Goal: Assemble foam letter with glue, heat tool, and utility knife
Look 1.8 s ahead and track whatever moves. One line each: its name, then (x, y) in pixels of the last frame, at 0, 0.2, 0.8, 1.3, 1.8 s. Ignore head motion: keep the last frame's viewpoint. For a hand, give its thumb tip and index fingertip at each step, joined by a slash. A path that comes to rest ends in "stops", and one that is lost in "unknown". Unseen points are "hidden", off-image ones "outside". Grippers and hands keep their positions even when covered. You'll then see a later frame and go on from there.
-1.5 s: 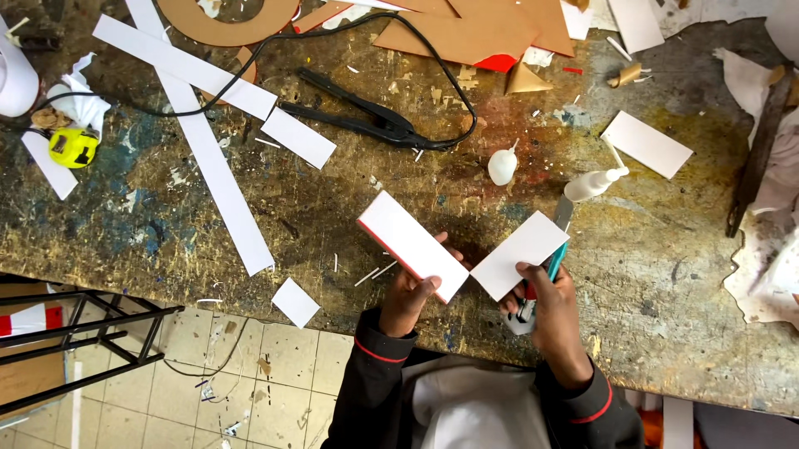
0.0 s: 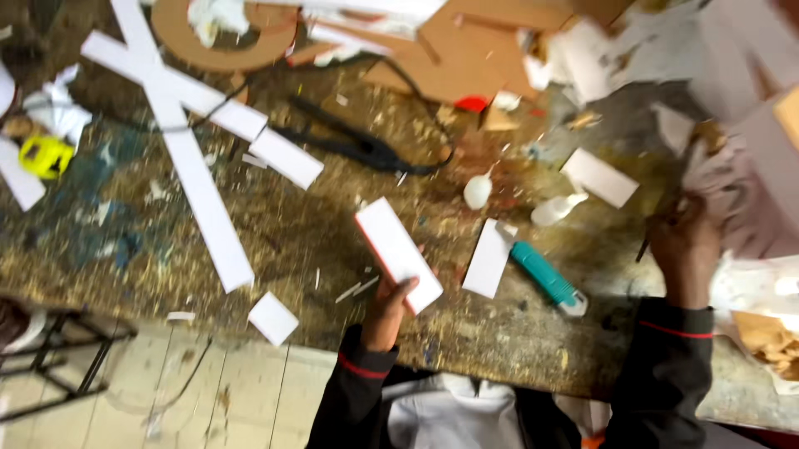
white and red foam block: (398, 254) (393, 246) (377, 143) (379, 130) (369, 128)
flat metal file: (675, 190) (682, 229) (466, 321) (446, 292) (440, 272)
left hand: (413, 276)/(408, 242) (379, 253)/(422, 238) (344, 152)/(393, 131) (347, 133)/(405, 120) (340, 143)/(399, 121)
right hand: (662, 219)/(674, 198) (695, 234)/(681, 218) (470, 272)/(449, 283) (447, 225)/(397, 247) (428, 272)/(423, 263)

